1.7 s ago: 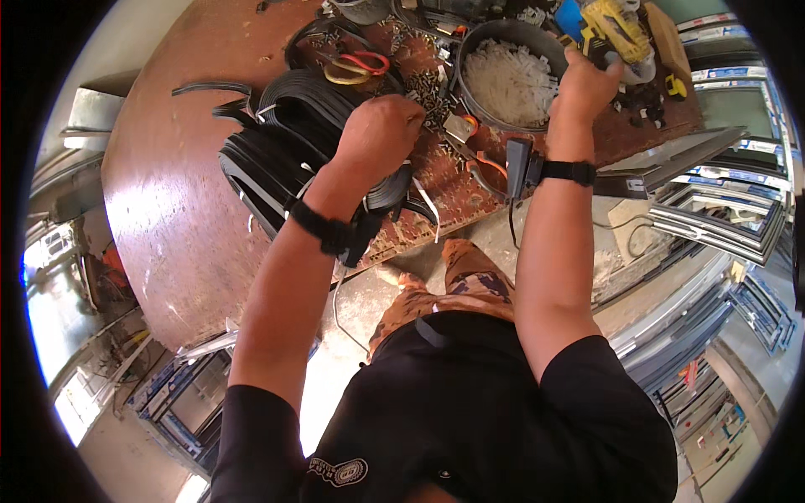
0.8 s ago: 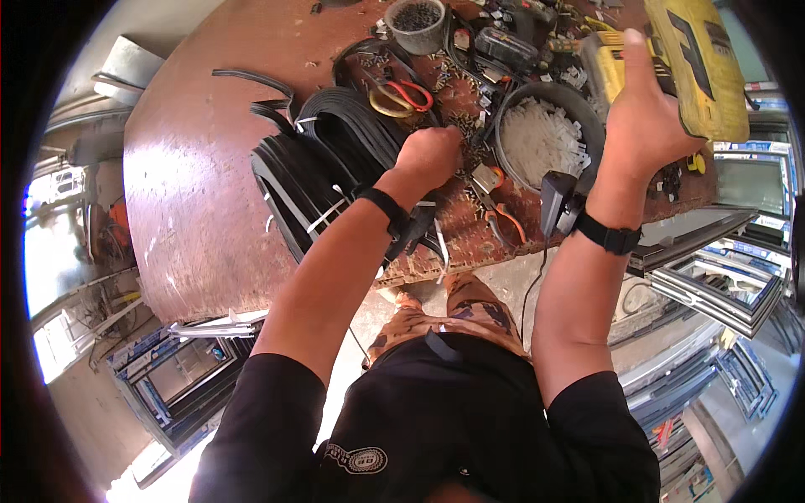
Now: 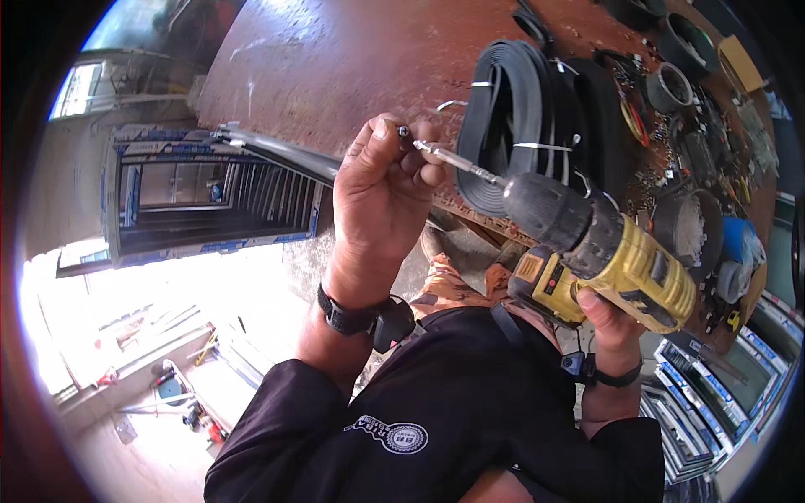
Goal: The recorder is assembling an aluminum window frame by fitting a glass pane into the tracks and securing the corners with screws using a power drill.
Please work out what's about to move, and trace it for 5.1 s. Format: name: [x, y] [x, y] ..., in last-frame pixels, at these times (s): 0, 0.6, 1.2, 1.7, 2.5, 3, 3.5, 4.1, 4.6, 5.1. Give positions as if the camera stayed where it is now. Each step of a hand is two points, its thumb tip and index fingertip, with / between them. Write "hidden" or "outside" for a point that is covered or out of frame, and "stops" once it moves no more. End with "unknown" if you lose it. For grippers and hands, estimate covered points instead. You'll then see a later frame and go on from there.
yellow cordless drill: [616, 258] [581, 263] [561, 281] [532, 263] [512, 259] [517, 265] [518, 258] [528, 263] [532, 262] [543, 269]
dark aluminum window frame with frosted pane: [289, 156] [289, 156] [289, 156] [289, 156] [360, 179] [355, 185] [353, 185] [371, 190] [372, 183] [370, 178]
small metal screw: [404, 131] [376, 164] [391, 203] [399, 198] [395, 202] [393, 209] [398, 205] [418, 219] [432, 222] [431, 225]
left hand: [375, 126]/[399, 123] [347, 158]/[363, 158] [367, 190]/[387, 187] [366, 174]/[365, 155] [368, 195]/[372, 165] [354, 194]/[372, 167] [351, 193]/[368, 167] [365, 193]/[376, 172] [372, 209]/[379, 169] [369, 203]/[378, 170]
right hand: [578, 299]/[593, 244] [544, 296]/[576, 241] [557, 308]/[563, 257] [516, 300]/[520, 262] [499, 291]/[510, 239] [508, 299]/[525, 246] [509, 286]/[517, 246] [503, 277]/[513, 249] [508, 296]/[524, 245] [516, 304]/[537, 256]

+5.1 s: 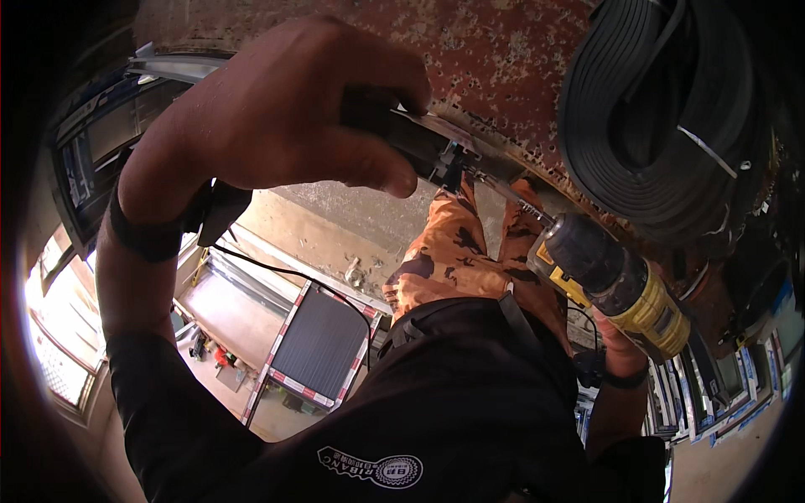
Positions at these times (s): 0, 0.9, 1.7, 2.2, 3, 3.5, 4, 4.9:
yellow cordless drill: [625, 289] [621, 292] [627, 302] [634, 298] [642, 299] [634, 299] [634, 289] [673, 299]
dark aluminum window frame with frosted pane: [377, 123] [383, 114] [420, 154] [427, 171] [460, 181] [459, 180] [435, 171] [349, 105]
left hand: [382, 197]/[395, 103] [388, 188]/[393, 100] [384, 160]/[405, 111] [382, 164]/[400, 116] [387, 169]/[412, 120] [390, 166]/[422, 119] [384, 163]/[409, 116] [373, 124]/[403, 61]
right hand: [582, 326]/[620, 263] [588, 313]/[623, 260] [588, 309]/[613, 280] [580, 307]/[613, 257] [624, 288]/[630, 275] [604, 300]/[633, 261] [595, 305]/[613, 270] [582, 300]/[608, 229]

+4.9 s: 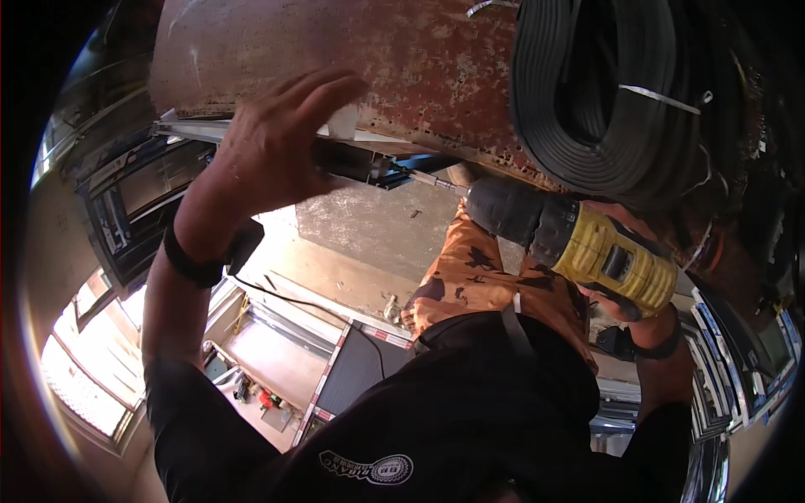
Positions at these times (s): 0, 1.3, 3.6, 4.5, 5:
yellow cordless drill: [581, 243] [616, 287] outside stops
dark aluminum window frame with frosted pane: [333, 151] [368, 170] [238, 228] [309, 242] [371, 259]
left hand: [345, 164]/[351, 107] [340, 175]/[330, 152] [183, 253]/[198, 218] [296, 343]/[297, 340] [419, 377]/[340, 348]
right hand: [566, 290]/[577, 211] [575, 293]/[582, 259] [312, 256]/[326, 196] [274, 192]/[236, 142] [783, 191]/[785, 183]

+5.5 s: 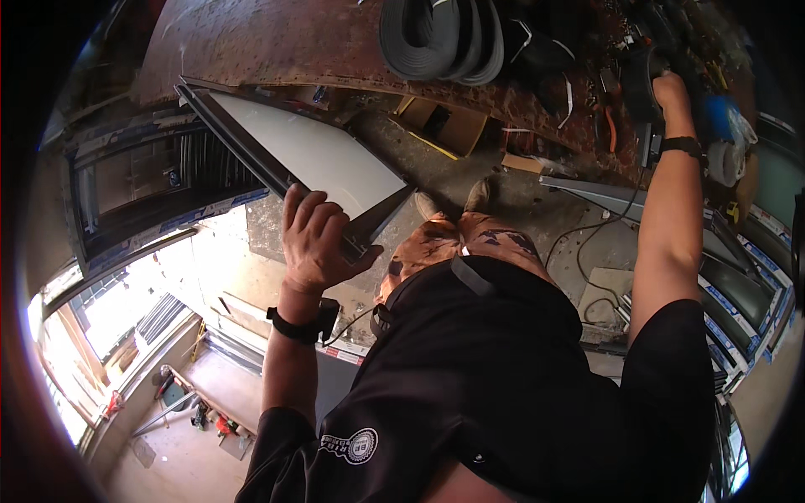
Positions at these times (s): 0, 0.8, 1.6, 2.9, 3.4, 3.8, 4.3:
dark aluminum window frame with frosted pane: [308, 157] [284, 117] [279, 115] [285, 111] [294, 115] [350, 111] [374, 108]
small white plastic insert: hidden [681, 59] [422, 175] hidden hidden hidden hidden
left hand: [375, 240]/[346, 220] [395, 175]/[361, 136] [380, 175]/[377, 139] [383, 179]/[378, 142] [380, 193]/[374, 158] [375, 200]/[370, 159] [382, 205]/[367, 157]
right hand: [659, 78]/[658, 73] [678, 57]/[676, 61] [428, 181]/[424, 166] [405, 174]/[428, 158] [403, 179]/[420, 164] [596, 118]/[601, 106] [597, 115]/[598, 110]

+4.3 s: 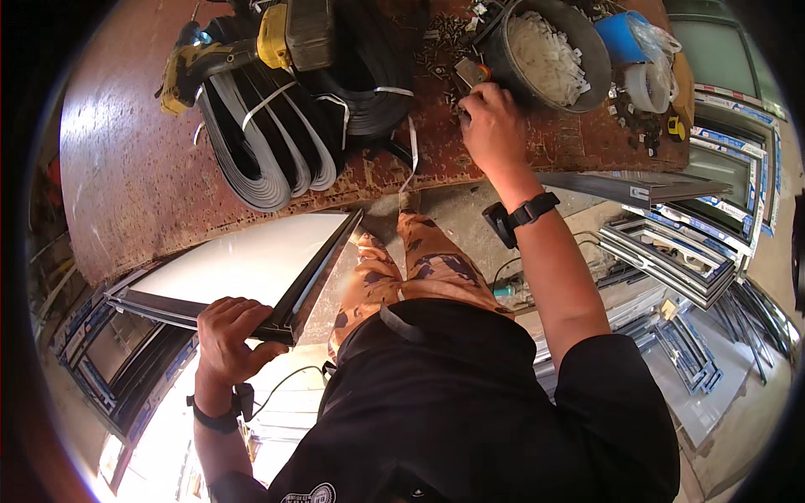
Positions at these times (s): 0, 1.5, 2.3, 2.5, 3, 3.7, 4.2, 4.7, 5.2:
yellow cordless drill: [220, 60] [220, 60] [220, 60] [220, 60] [220, 60] [220, 60] [220, 60] [204, 64] [425, 155]
dark aluminum window frame with frosted pane: [245, 270] [237, 262] [201, 281] [199, 275] [199, 272] [196, 272] [194, 270] [198, 288] [196, 306]
small metal screw: hidden [461, 57] outside outside outside outside outside [229, 50] [250, 135]
left hand: [295, 350]/[265, 314] [297, 350]/[267, 314] [297, 344]/[272, 321] [299, 346]/[274, 324] [301, 348]/[280, 320] [300, 346]/[276, 325] [299, 346]/[274, 326] [298, 341]/[271, 319] [292, 334]/[272, 308]
right hand: [470, 115]/[469, 109] [463, 59]/[455, 56] outside outside outside outside outside [231, 58]/[209, 26] [368, 192]/[355, 150]

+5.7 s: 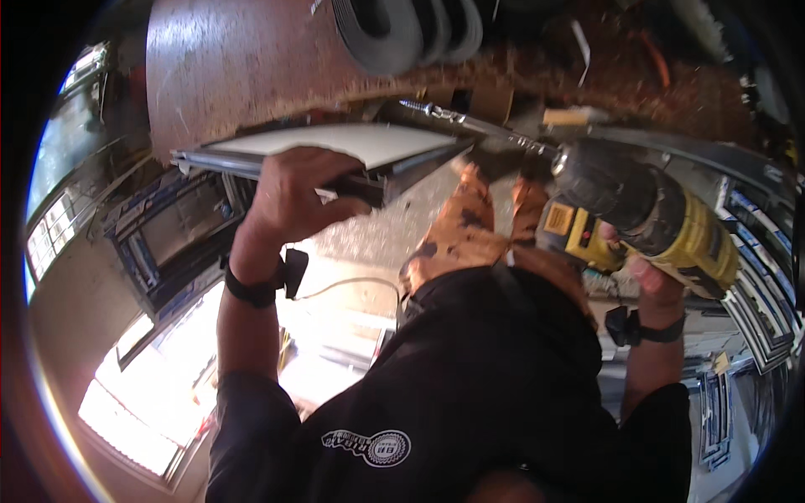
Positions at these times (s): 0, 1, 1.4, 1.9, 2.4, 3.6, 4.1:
yellow cordless drill: [648, 220] [571, 244] [574, 245] [580, 247] [574, 246] [565, 251] [565, 254]
small metal screw: [413, 106] [378, 210] [383, 213] [393, 211] [388, 205] [393, 212] [393, 211]
left hand: [360, 215]/[352, 171] [350, 223]/[337, 163] [354, 224]/[342, 164] [354, 221]/[344, 161] [355, 221]/[346, 157] [377, 181]/[387, 159] [374, 185]/[385, 175]
right hand: [611, 251]/[638, 197] [572, 284]/[581, 217] [561, 274]/[565, 220] [567, 272]/[573, 218] [558, 277]/[566, 218] [554, 283]/[553, 216] [550, 282]/[551, 219]

